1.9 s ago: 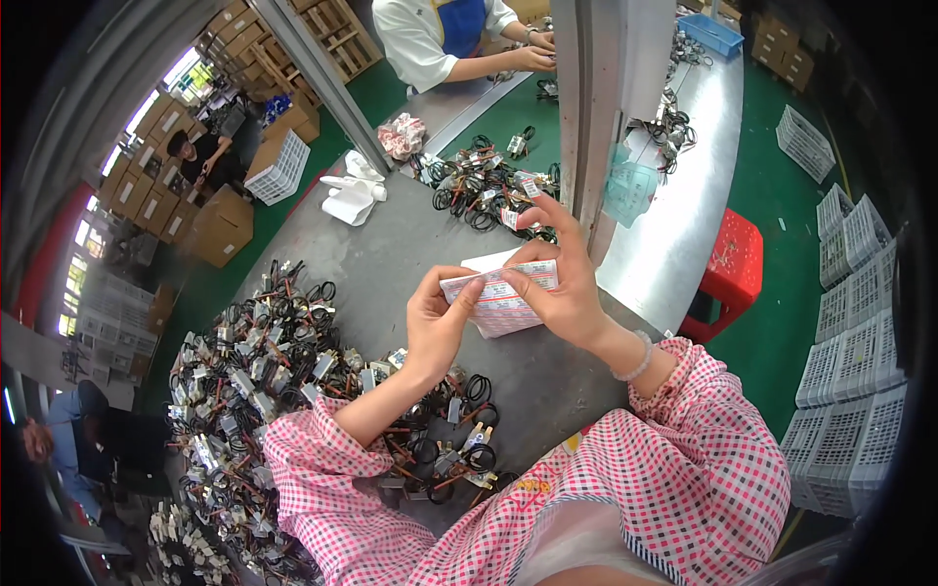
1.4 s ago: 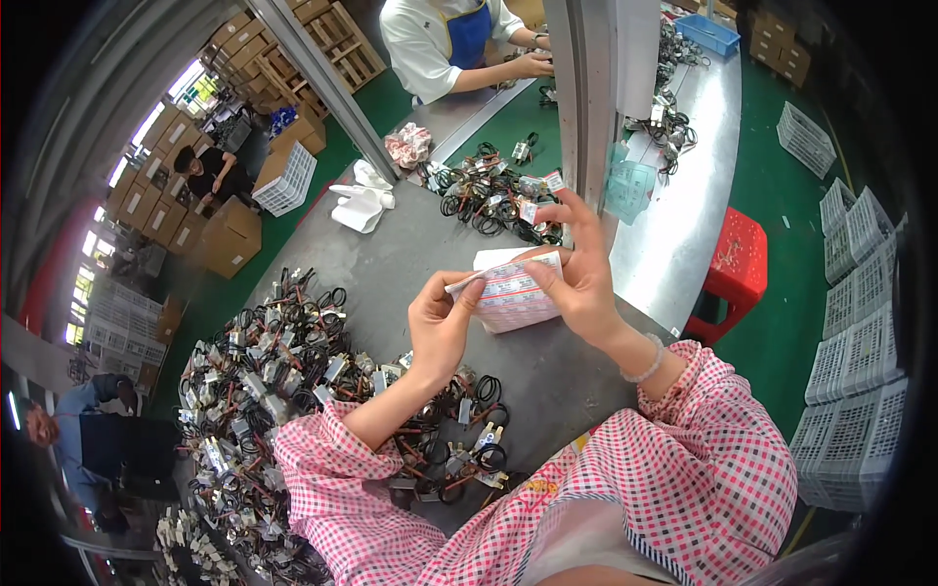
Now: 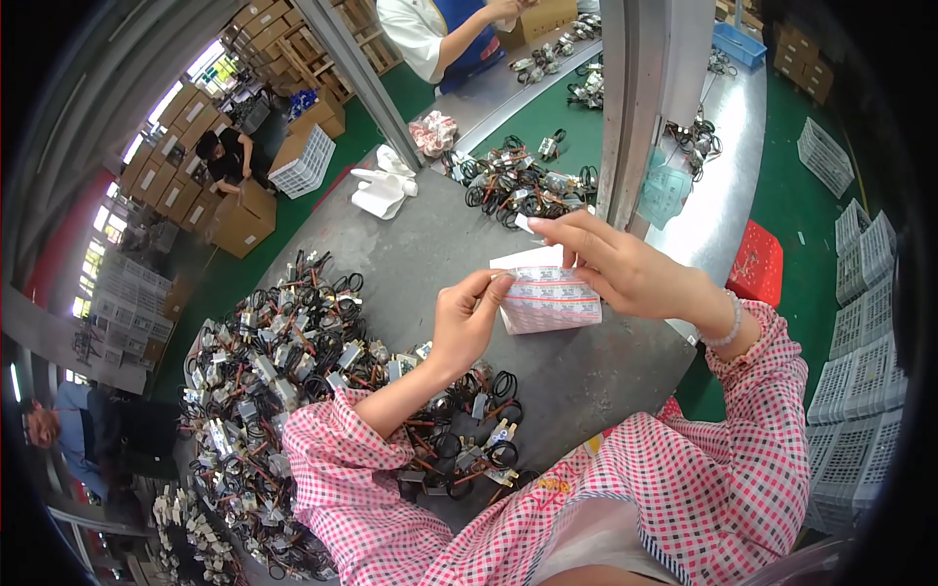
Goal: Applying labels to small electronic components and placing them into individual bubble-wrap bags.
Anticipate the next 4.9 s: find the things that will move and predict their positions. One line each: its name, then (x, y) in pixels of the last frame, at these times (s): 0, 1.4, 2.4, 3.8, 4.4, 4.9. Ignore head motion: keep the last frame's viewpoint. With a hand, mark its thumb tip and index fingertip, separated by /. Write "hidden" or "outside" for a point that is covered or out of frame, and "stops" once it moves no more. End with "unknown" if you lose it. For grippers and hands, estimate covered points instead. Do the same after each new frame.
roll of red-and-white labels with backing strip: (547, 292) (545, 314) (536, 311) stops
gray component with coiled black cable: hidden hidden (350, 286) (439, 252) (450, 264) (469, 256)
small red-and-white label: (525, 223) (554, 218) (509, 217) (515, 120) (504, 139) (488, 135)
small red-and-white label: hidden (546, 267) (505, 240) (509, 143) (499, 157) (485, 156)
small red-and-white label: hidden (564, 323) hidden hidden (486, 208) (481, 214)
small red-and-white label: hidden hidden hidden (501, 221) (488, 242) (478, 250)
left hand: (507, 280)/(511, 279) (529, 324)/(540, 353) (354, 304)/(344, 285) (440, 237)/(429, 212) (428, 249)/(439, 224) (451, 254)/(452, 214)
right hand: (582, 269)/(538, 222) (605, 306)/(564, 211) (563, 275)/(519, 225) (506, 217)/(527, 127) (495, 238)/(511, 150) (478, 244)/(504, 144)

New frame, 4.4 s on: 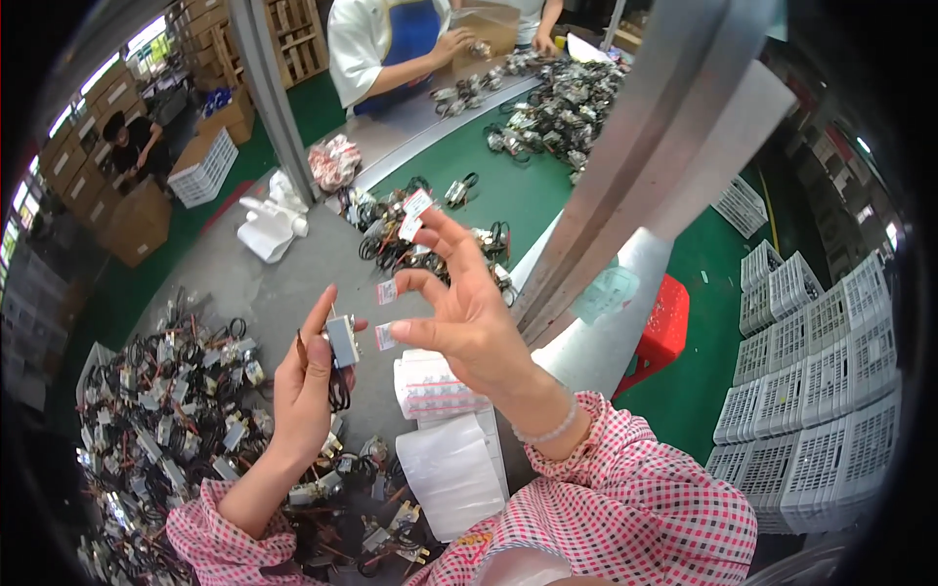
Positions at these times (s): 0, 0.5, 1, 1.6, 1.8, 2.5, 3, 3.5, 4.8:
gray component with coiled black cable: (340, 349) (363, 347) (356, 350) (358, 348) (360, 346) (355, 348) (349, 344) (359, 341) hidden
small red-and-white label: (419, 202) (401, 200) (393, 208) (391, 206) (395, 205) (394, 200) (420, 210) (421, 192) (482, 326)
small red-and-white label: (410, 226) (392, 227) (387, 234) (386, 232) (389, 230) (391, 225) (416, 194) (400, 201) (468, 327)
small red-and-white label: (387, 292) (381, 299) (371, 309) (370, 309) (369, 309) (365, 310) (357, 236) (352, 230) hidden
small red-and-white label: (387, 335) (375, 344) (361, 350) (359, 351) (357, 351) (354, 350) (352, 343) (356, 342) hidden
left hand: (315, 335)/(328, 293) (342, 346)/(344, 289) (331, 355)/(343, 296) (337, 353)/(348, 298) (345, 351)/(339, 291) (342, 352)/(335, 292) (333, 348)/(334, 293) (329, 333)/(354, 293) (230, 320)/(234, 313)
right hand: (396, 336)/(425, 213) (376, 343)/(418, 208) (368, 346)/(414, 210) (366, 344)/(411, 207) (367, 344)/(413, 207) (370, 339)/(407, 210) (375, 329)/(422, 227) (366, 317)/(421, 202) (447, 367)/(481, 324)

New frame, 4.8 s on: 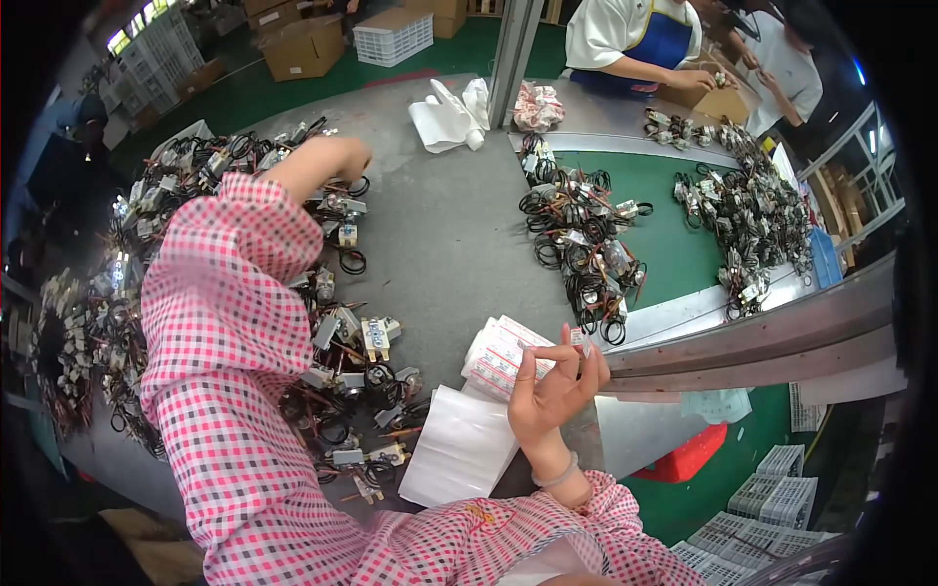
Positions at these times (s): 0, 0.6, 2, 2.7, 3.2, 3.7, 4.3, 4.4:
gray component with coiled black cable: hidden (359, 184) (493, 319) (520, 305) (511, 326) (509, 324) (511, 308) (510, 306)
small red-and-white label: (589, 344) (591, 343) (630, 263) (631, 261) (626, 255) (615, 268) (637, 245) (636, 243)
small red-and-white label: (577, 337) hidden (610, 265) (610, 266) (605, 249) (597, 260) (610, 255) (609, 254)
small red-and-white label: hidden hidden (571, 258) (556, 279) (548, 245) (539, 260) (530, 314) (528, 311)
left hand: (349, 174)/(355, 170) (349, 236)/(353, 212) (497, 298)/(520, 260) (496, 311)/(519, 279) (489, 312)/(506, 305) (493, 334)/(503, 301) (493, 313)/(507, 257) (493, 313)/(506, 257)
right hand: (529, 355)/(594, 344) (531, 358)/(600, 345) (525, 300)/(628, 274) (517, 312)/(627, 273) (527, 322)/(623, 263) (515, 326)/(620, 272) (539, 316)/(640, 254) (536, 316)/(639, 255)

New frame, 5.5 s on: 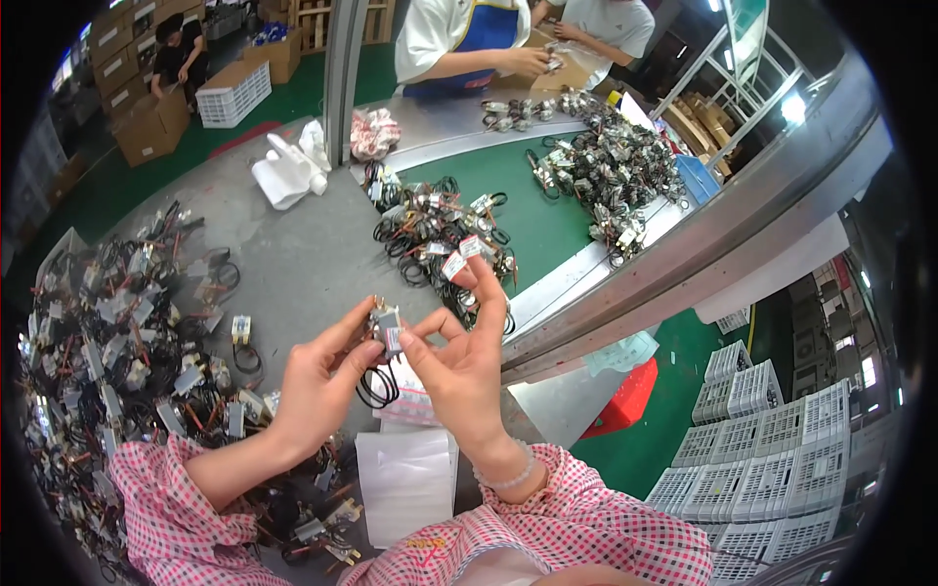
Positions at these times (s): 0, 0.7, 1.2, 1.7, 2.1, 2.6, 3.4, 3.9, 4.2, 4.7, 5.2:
gray component with coiled black cable: (387, 335) (398, 333) (399, 330) (398, 330) (398, 328) (381, 327) (382, 313) (406, 224) (490, 203) hidden hidden
small red-and-white label: (471, 248) (481, 240) (480, 237) (479, 237) (477, 235) (477, 257) (476, 307) (733, 324) (697, 358) (652, 394) (540, 310)
small red-and-white label: (454, 265) (461, 262) (461, 258) (459, 259) (460, 256) hidden hidden (772, 341) (806, 386) (689, 347) (592, 273)
small red-and-white label: (396, 340) (400, 338) (400, 335) (400, 336) (401, 332) (391, 327) (385, 308) hidden hidden hidden hidden
left hand: (377, 348)/(371, 303) (384, 348)/(377, 298) (383, 344)/(378, 296) (383, 347)/(377, 298) (385, 341)/(378, 294) (383, 341)/(366, 301) (365, 322)/(366, 284) (390, 245)/(397, 207) (469, 224)/(484, 215) (250, 185)/(264, 179) (213, 281)/(211, 255)
right hand: (407, 337)/(482, 257) (408, 338)/(484, 250) (409, 335)/(484, 247) (410, 335)/(483, 249) (410, 330)/(482, 245) (409, 328)/(466, 264) (389, 390)/(475, 325) (641, 501)/(699, 335) (781, 470)/(782, 324) (700, 477)/(670, 349) (670, 423)/(586, 284)

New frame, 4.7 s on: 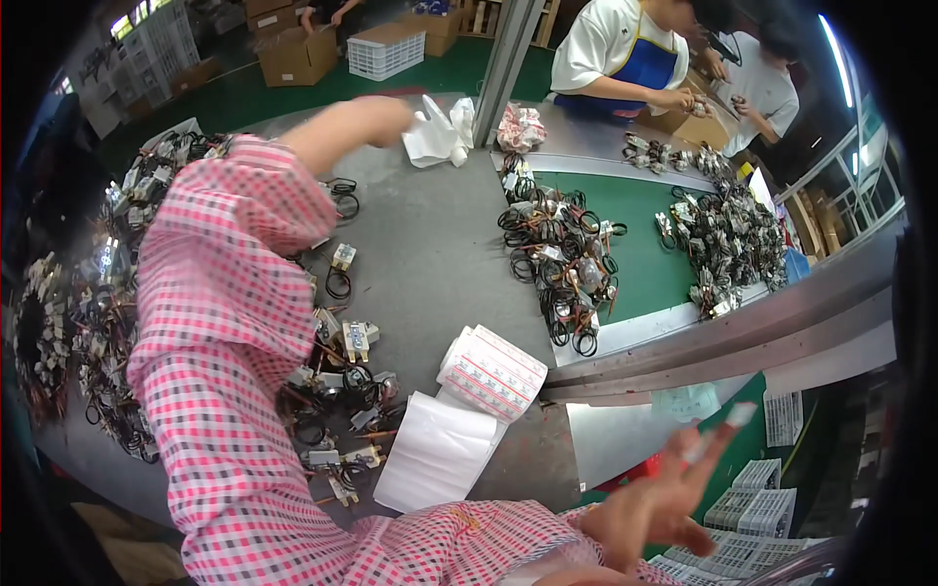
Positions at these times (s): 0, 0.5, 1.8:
gray component with coiled black cable: hidden (339, 210) (528, 281)
small red-and-white label: (695, 448) (635, 325) (573, 254)
small red-and-white label: (742, 415) (687, 308) (603, 255)
left hand: (396, 136)/(410, 136) (329, 210)/(335, 187) (511, 309)/(529, 249)
right hand: (703, 544)/(725, 412) (708, 465)/(678, 319) (547, 278)/(596, 259)

